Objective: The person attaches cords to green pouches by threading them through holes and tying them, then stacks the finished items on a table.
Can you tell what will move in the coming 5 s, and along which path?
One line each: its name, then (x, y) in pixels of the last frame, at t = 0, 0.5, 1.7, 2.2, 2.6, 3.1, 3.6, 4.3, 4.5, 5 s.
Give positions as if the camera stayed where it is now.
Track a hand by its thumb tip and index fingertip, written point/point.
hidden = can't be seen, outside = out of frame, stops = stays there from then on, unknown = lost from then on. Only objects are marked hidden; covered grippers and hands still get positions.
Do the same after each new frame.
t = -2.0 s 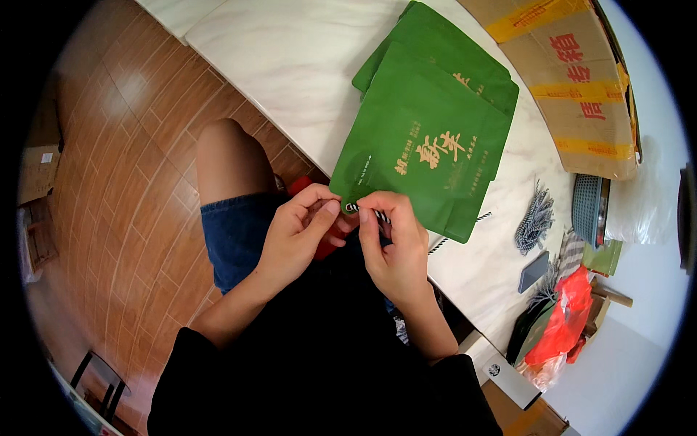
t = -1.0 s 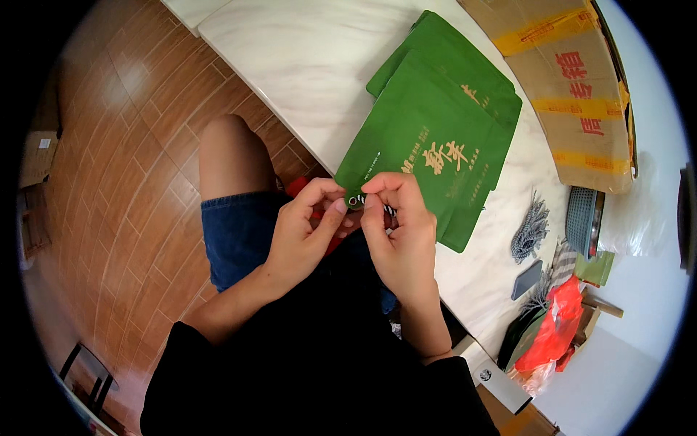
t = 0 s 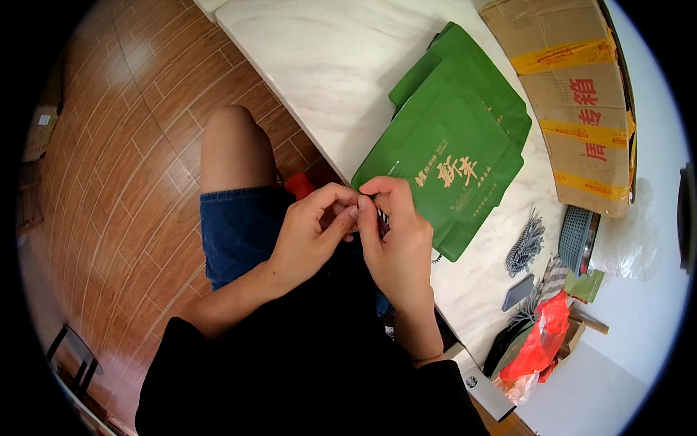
green pouch with gold lettering: (438, 166) (418, 166) (462, 161) (462, 161) (462, 161) (462, 161) (458, 168) (458, 165) (457, 157) (418, 160)
black-and-white striped cord: (381, 218) (335, 129) (346, 145) (350, 153) (362, 158) (365, 163) (351, 205) (387, 208) (370, 203) (307, 232)
left hand: (354, 211)/(357, 205) (331, 110)/(335, 112) (292, 153)/(312, 161) (331, 174)/(341, 181) (354, 180)/(361, 184) (365, 180)/(371, 181) (376, 133)/(384, 150) (377, 128)/(382, 142) (373, 132)/(378, 138) (300, 204)/(307, 188)
right hand: (361, 202)/(372, 189) (340, 165)/(370, 146) (386, 179)/(392, 166) (331, 202)/(317, 210) (347, 207)/(314, 223) (352, 217)/(319, 229) (345, 259)/(355, 271) (405, 258)/(411, 242) (377, 275)/(388, 263) (343, 282)/(337, 265)

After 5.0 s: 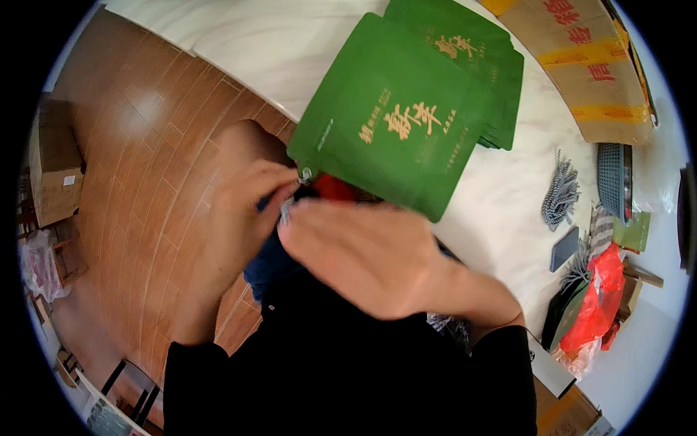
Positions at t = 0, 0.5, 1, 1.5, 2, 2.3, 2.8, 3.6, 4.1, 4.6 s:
green pouch with gold lettering: (394, 118) (348, 254) (356, 258) (250, 192) (261, 181) (264, 178) (270, 179) (280, 179) stops
black-and-white striped cord: (288, 207) (259, 208) (256, 210) (213, 239) (246, 234) (252, 234) (251, 232) (262, 227) (265, 231) (256, 224)
left hand: (290, 188)/(293, 171) (254, 251)/(250, 243) (252, 241)/(254, 228) (214, 241)/(222, 235) (245, 238)/(249, 231) (245, 239)/(259, 234) (254, 238)/(264, 238) (256, 229)/(266, 229) (242, 219)/(255, 218) (242, 219)/(253, 218)
right hand: (316, 246)/(295, 226) (261, 163)/(263, 161) (262, 171)/(264, 166) (225, 249)/(223, 239) (251, 238)/(257, 229) (263, 239)/(260, 227) (265, 236)/(263, 227) (267, 234)/(275, 231) (285, 237)/(288, 258) (271, 227)/(272, 238)

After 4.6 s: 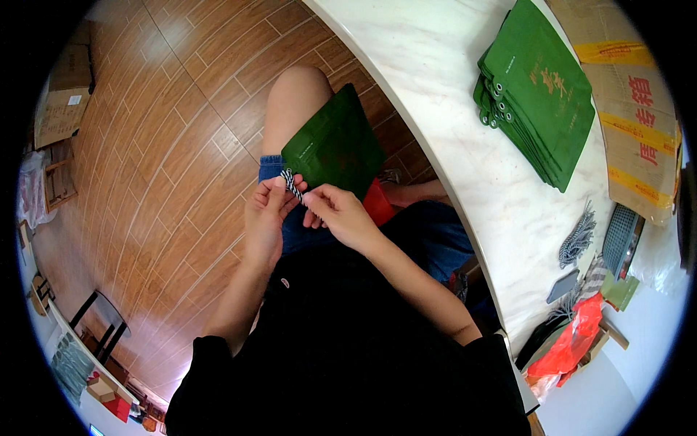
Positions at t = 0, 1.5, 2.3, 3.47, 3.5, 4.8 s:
green pouch with gold lettering: (335, 147) (331, 129) (316, 189) (329, 207) (329, 207) (318, 194)
black-and-white striped cord: (292, 186) (318, 180) (301, 190) (332, 199) (330, 203) (306, 254)
left hand: (279, 177)/(289, 179) (331, 194)/(336, 168) (266, 217)/(277, 219) (296, 234)/(303, 206) (297, 234)/(303, 205) (306, 258)/(311, 249)
right hand: (309, 194)/(304, 205) (346, 177)/(342, 170) (296, 207)/(285, 193) (368, 173)/(351, 177) (367, 176)/(352, 177) (332, 263)/(345, 257)

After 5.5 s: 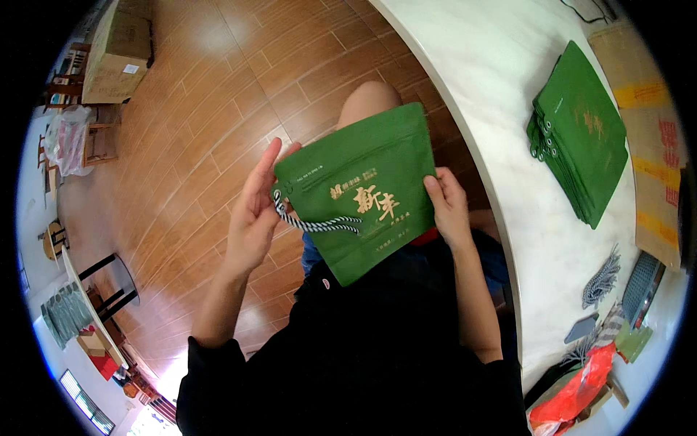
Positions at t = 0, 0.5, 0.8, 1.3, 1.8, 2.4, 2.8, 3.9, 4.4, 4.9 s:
green pouch with gold lettering: (362, 194) (419, 180) (578, 260) (574, 389) (552, 375) (574, 382) stops
black-and-white striped cord: (313, 226) (319, 173) (454, 116) (590, 325) (574, 337) hidden hidden hidden hidden hidden
left hand: (284, 204)/(279, 142) (295, 168)/(307, 134) (496, 198)/(509, 181) (540, 304)/(542, 299) (529, 276)/(530, 275) (544, 189)/(549, 182) (529, 106)/(515, 72) (524, 80)/(503, 57) (542, 81)/(537, 50) (626, 329)/(636, 310)
right hand: (427, 178)/(421, 177) (502, 214)/(494, 202) (577, 298)/(575, 284) (549, 409)/(548, 405) (533, 402)/(528, 404) (593, 355)/(597, 355) (603, 278)/(595, 288) unknown

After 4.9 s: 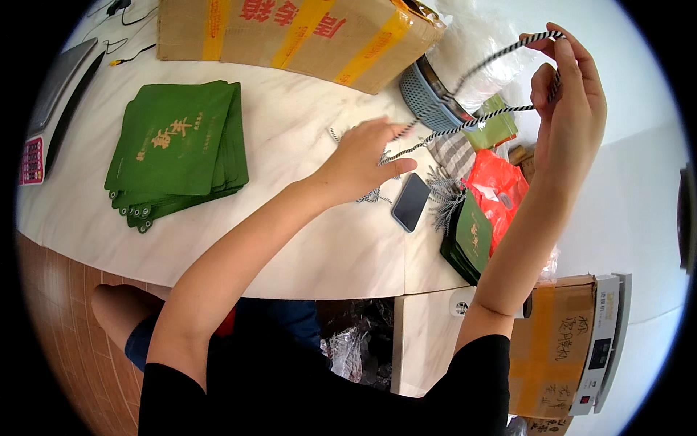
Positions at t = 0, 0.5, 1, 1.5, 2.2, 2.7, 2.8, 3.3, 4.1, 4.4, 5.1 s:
green pouch with gold lettering: (171, 135) (171, 135) (171, 135) (171, 135) (169, 138) (144, 227) (145, 228) (144, 224) (144, 216) (147, 213) (177, 156)
black-and-white striped cord: (539, 38) (524, 120) (495, 142) (250, 263) (167, 190) (155, 294) (155, 301) (154, 304) (149, 294) (194, 281) (162, 250)
left hand: (410, 160)/(403, 132) (410, 162)/(398, 175) (353, 140)/(344, 120) (224, 275)/(228, 274) (119, 172)/(117, 182) (128, 294)/(136, 302) (125, 294)/(136, 300) (122, 298)/(138, 299) (135, 305)/(144, 301) (135, 304)/(140, 296) (158, 320)/(169, 310)
right hand: (563, 44)/(547, 31) (563, 95)/(554, 86) (518, 139)/(508, 134) (266, 263)/(264, 251) (153, 190)/(162, 186) (151, 301)/(146, 295) (151, 307)/(148, 301) (149, 310)/(146, 303) (142, 305)/(143, 296) (137, 305)/(134, 291) (150, 230)/(154, 219)

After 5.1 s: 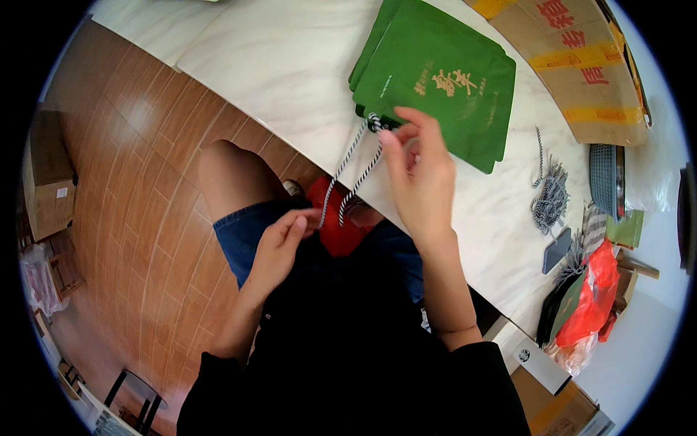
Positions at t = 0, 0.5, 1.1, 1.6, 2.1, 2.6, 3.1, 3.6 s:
green pouch with gold lettering: (441, 83) (444, 81) (444, 81) (444, 81) (437, 56) (431, 55) (434, 53) (393, 69)
black-and-white striped cord: (354, 153) (353, 171) (353, 177) (359, 188) (378, 178) (384, 188) (384, 186) (333, 206)
left hand: (303, 218)/(318, 212) (327, 186)/(342, 189) (347, 183)/(357, 177) (347, 125)/(378, 133) (361, 84)/(390, 96) (374, 102)/(395, 110) (376, 102)/(397, 111) (322, 137)/(321, 138)
right hand: (389, 135)/(399, 127) (340, 215)/(339, 218) (353, 233)/(334, 243) (359, 244)/(355, 256) (379, 257)/(381, 256) (405, 238)/(377, 237) (384, 248)/(375, 255) (357, 265)/(369, 266)

